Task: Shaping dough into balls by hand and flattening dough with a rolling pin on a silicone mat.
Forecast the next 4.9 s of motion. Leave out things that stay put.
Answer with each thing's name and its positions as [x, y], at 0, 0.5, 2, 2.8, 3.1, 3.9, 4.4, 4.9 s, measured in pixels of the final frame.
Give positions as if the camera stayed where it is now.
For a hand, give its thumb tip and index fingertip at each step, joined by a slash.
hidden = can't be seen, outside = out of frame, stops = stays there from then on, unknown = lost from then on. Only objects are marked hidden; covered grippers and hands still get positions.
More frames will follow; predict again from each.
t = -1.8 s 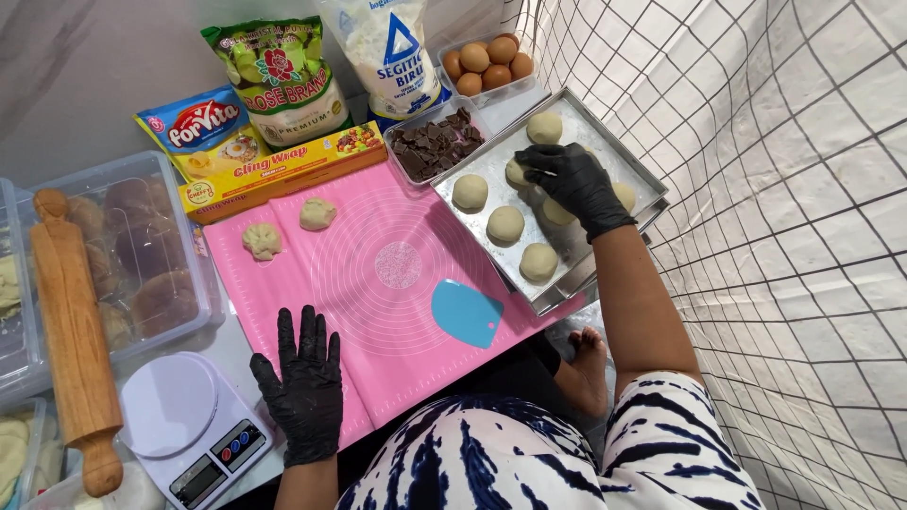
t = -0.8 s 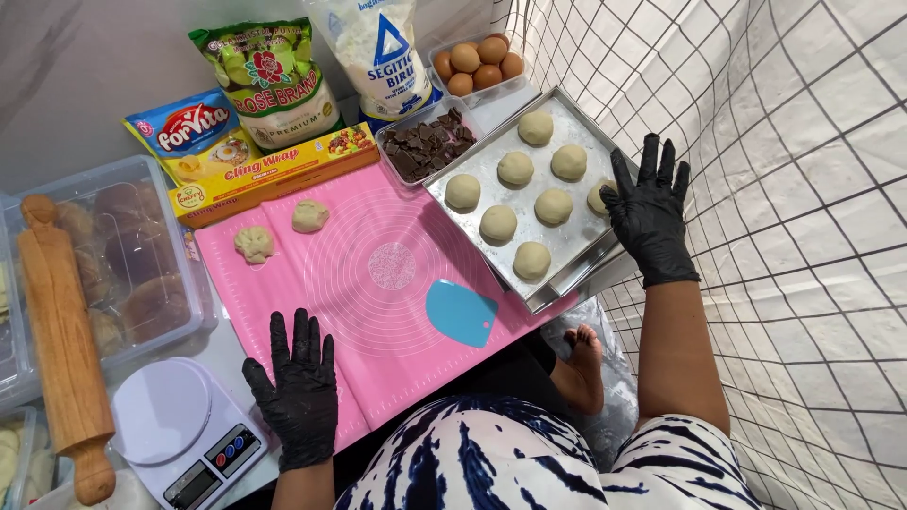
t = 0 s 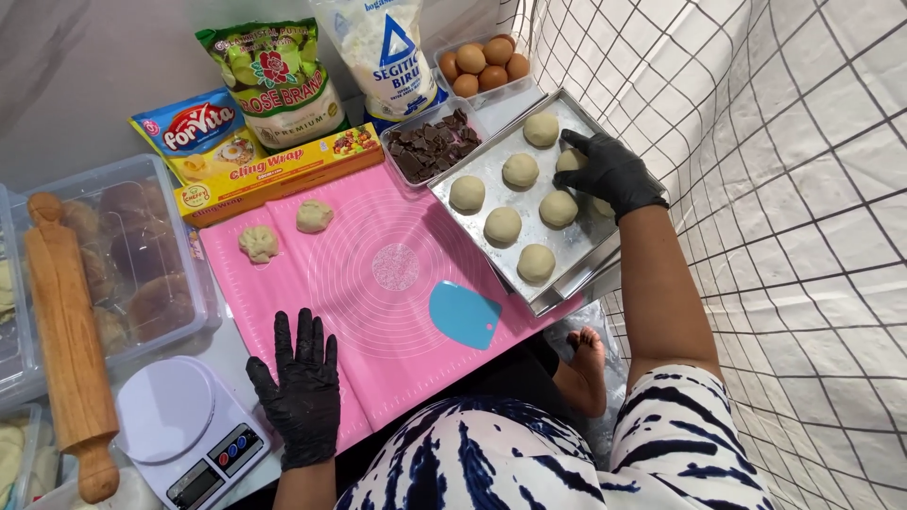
metal baking tray: [547, 200] [547, 200] [541, 197] [539, 204] [538, 202] [391, 286] [355, 338] [359, 337]
round dough ball: [540, 130] [540, 130] [540, 130] [536, 133] [535, 131] [409, 201] [362, 264] [362, 268]
round dough ball: [570, 164] [588, 152] [579, 157] [575, 161] [576, 160] [454, 243] [407, 294] [407, 297]
round dough ball: [604, 204] [604, 204] [604, 204] [605, 204] [607, 202] [474, 306] [423, 350] [424, 346]
round dough ball: [520, 171] [520, 171] [520, 171] [514, 173] [512, 171] [373, 251] [333, 308] [338, 311]
round dough ball: [557, 210] [557, 210] [557, 210] [550, 212] [550, 209] [407, 307] [367, 355] [368, 356]
left hand: [252, 361]/[280, 315] [251, 362]/[279, 315] [414, 292]/[424, 265] [484, 243]/[464, 237] [475, 240]/[460, 235] [304, 332]/[290, 312] [279, 402]/[269, 380] [281, 389]/[267, 378]
right hand: [559, 176]/[560, 134] [577, 162]/[577, 136] [608, 143]/[615, 141] [608, 146]/[614, 148] [608, 145]/[612, 148] [488, 226]/[487, 207] [440, 280]/[433, 259] [431, 275]/[421, 252]

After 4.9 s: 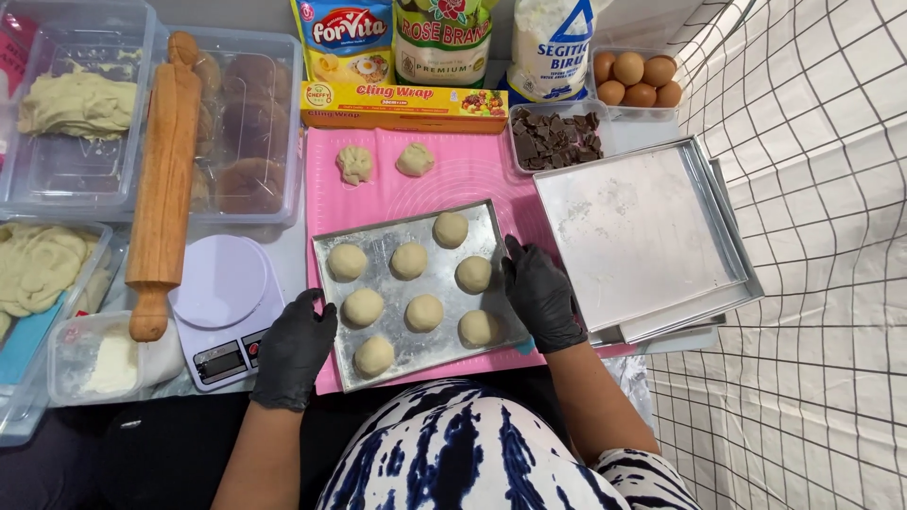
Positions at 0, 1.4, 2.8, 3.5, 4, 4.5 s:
round dough ball: [422, 313] [427, 311] [425, 309] [430, 314] [436, 332] [437, 341]
left hand: [332, 309]/[320, 292] [437, 334]/[430, 278] [438, 322]/[430, 281] [440, 330]/[435, 288] [445, 343]/[442, 305] [449, 354]/[444, 315]
right hand: [506, 263]/[507, 237] [460, 279]/[470, 227] [464, 340]/[459, 301] [477, 323]/[472, 281] [453, 297]/[448, 263] [403, 279]/[386, 239]

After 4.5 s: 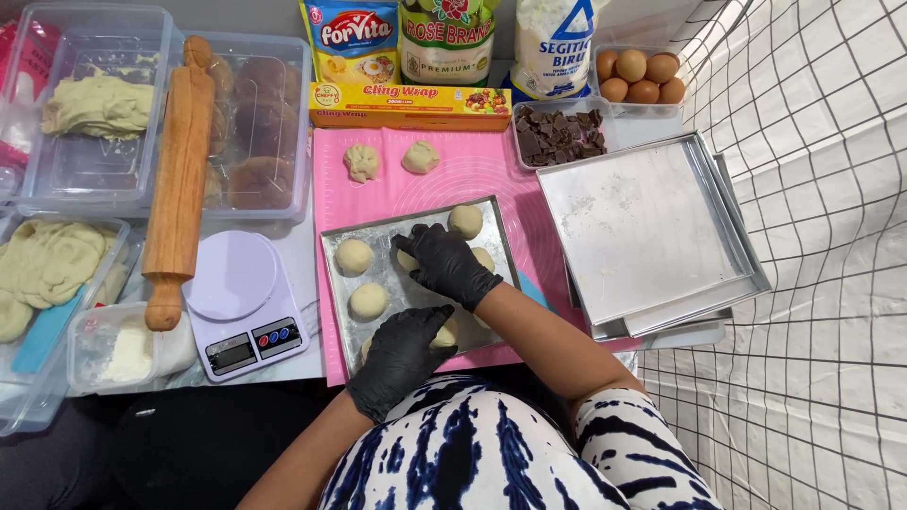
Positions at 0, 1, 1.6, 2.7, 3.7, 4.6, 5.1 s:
metal baking tray: [421, 288] [421, 288] [421, 288] [434, 289] [627, 234] [637, 232] [637, 232]
round dough ball: [465, 221] [465, 221] [465, 221] [484, 210] [669, 176] stops
round dough ball: [480, 261] [480, 261] [480, 261] [498, 260] [682, 219] stops
round dough ball: [490, 312] [490, 312] [490, 312] [513, 317] [698, 267] stops
round dough ball: [410, 258] [426, 285] [426, 285] [435, 286] [629, 236] stops
round dough ball: [442, 334] [440, 334] [440, 334] [454, 344] [647, 286] stops
left hand: [454, 347]/[449, 308] [421, 315]/[417, 288] [349, 314]/[339, 281] [340, 330]/[340, 303] [563, 260]/[535, 237] [384, 300]/[365, 263] [360, 250]/[355, 238]
right hand: [409, 274]/[393, 234] [429, 236]/[425, 199] [459, 221]/[467, 182] [540, 281]/[545, 273] [715, 232]/[724, 220] [419, 150]/[420, 135] [427, 141]/[434, 123]

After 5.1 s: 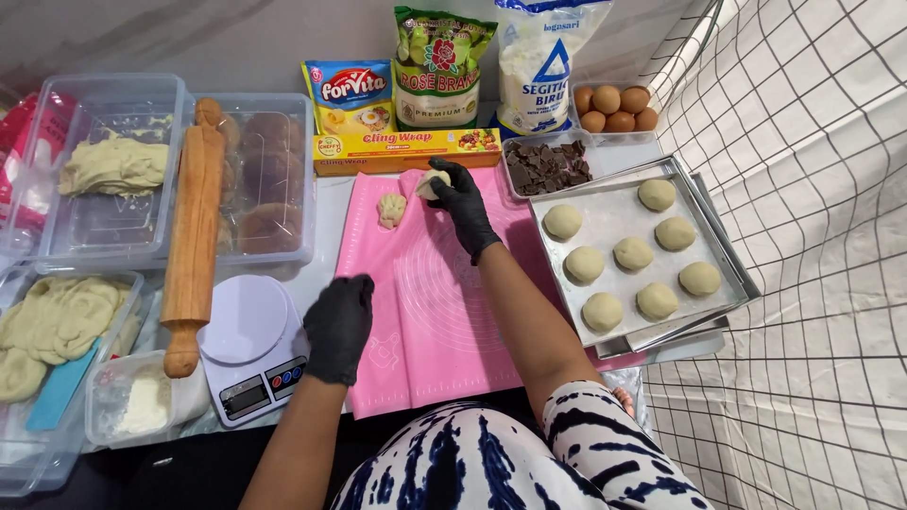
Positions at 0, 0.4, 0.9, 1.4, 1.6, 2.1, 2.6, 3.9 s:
lump of dough: [432, 184] [429, 186] [470, 165] [443, 275] [440, 281] [449, 277] [458, 272] hidden
left hand: [372, 284]/[366, 273] [355, 227]/[351, 209] [343, 230]/[337, 211] [351, 247]/[343, 218] [369, 297]/[363, 265] [351, 334]/[355, 293] stops
right hand: [430, 176]/[435, 159] [416, 192]/[425, 169] [465, 156]/[480, 150] [438, 312]/[424, 275] [457, 260]/[457, 233] [425, 340]/[407, 311] [439, 298]/[424, 274] [439, 303]/[426, 262]

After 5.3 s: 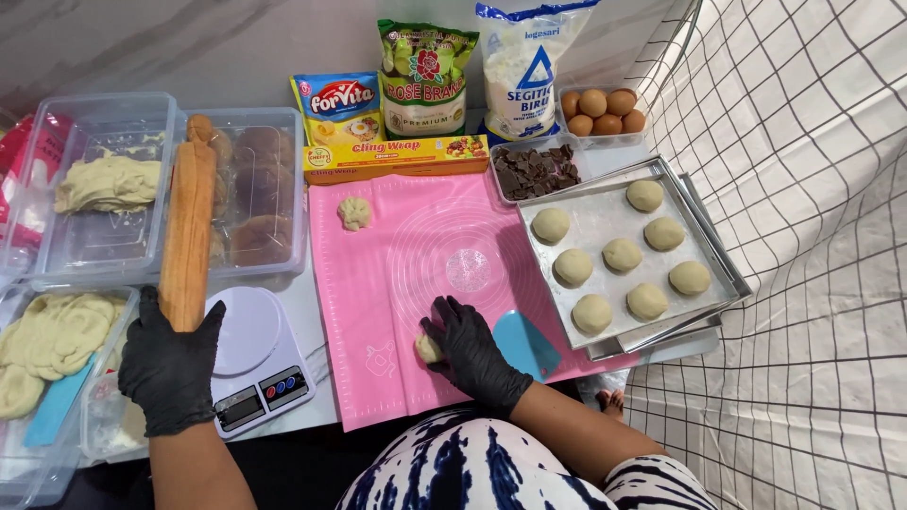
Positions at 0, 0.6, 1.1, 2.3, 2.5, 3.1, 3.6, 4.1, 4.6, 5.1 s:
wooden rolling pin: [187, 251] [184, 247] [182, 251] [392, 288] [388, 285] [369, 272] [399, 293] [418, 311] [415, 320] [400, 281]
lump of dough: [429, 347] [438, 300] [425, 290] [425, 290] [471, 341] [419, 297] [415, 306] stops
left hand: [223, 309]/[144, 292] [210, 310]/[159, 300] [199, 348]/[133, 319] [337, 348]/[329, 289] [335, 350]/[326, 286] [316, 349]/[299, 282] [355, 345]/[351, 289] [379, 355]/[376, 299] [398, 342]/[377, 296] [369, 252]/[351, 213]
right hand: [429, 370]/[423, 323] [434, 318]/[433, 283] [444, 277]/[437, 246] [470, 301]/[471, 273] [469, 358]/[460, 321] [420, 328]/[413, 277] [413, 254]/[398, 234] [423, 300]/[410, 266] [426, 321]/[420, 278] [391, 241]/[396, 206]

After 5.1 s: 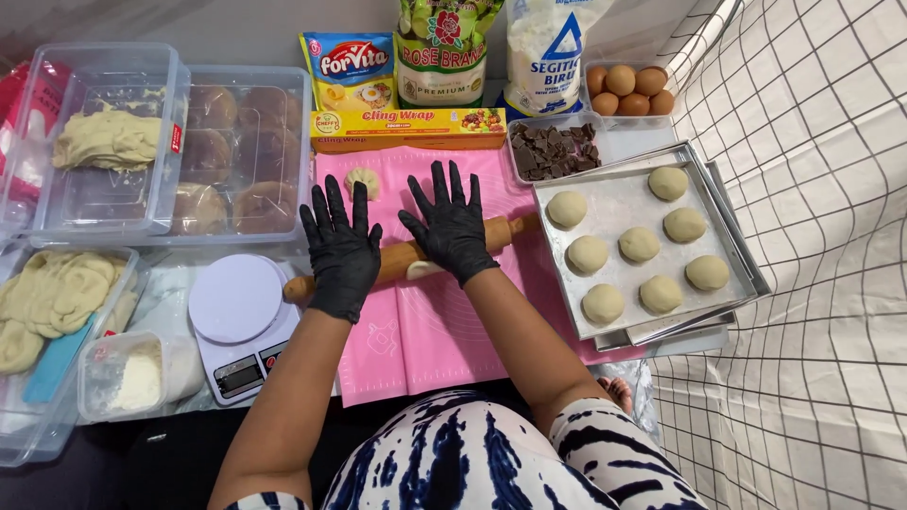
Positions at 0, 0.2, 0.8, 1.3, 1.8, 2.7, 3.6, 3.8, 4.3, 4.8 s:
wooden rolling pin: [408, 258] [410, 253] [428, 304] [414, 256] [415, 263] [419, 268] [429, 303] [424, 301] [422, 297] [421, 294]
lump of dough: [424, 268] [424, 268] [424, 268] [424, 268] [424, 268] [424, 268] [424, 268] [424, 268] [430, 295] [424, 283]
left hand: [379, 227]/[361, 185] [379, 221]/[361, 180] [426, 316]/[407, 268] [398, 219]/[381, 180] [410, 241]/[392, 200] [418, 249]/[394, 203] [439, 335]/[420, 269] [405, 335]/[394, 275] [396, 332]/[393, 284] [395, 332]/[392, 284]
right hand: [401, 217]/[409, 180] [397, 209]/[406, 172] [434, 308]/[432, 257] [404, 210]/[407, 172] [411, 230]/[409, 193] [415, 233]/[419, 188] [438, 309]/[444, 253] [443, 312]/[436, 266] [435, 270]/[434, 263] [427, 263]/[430, 259]

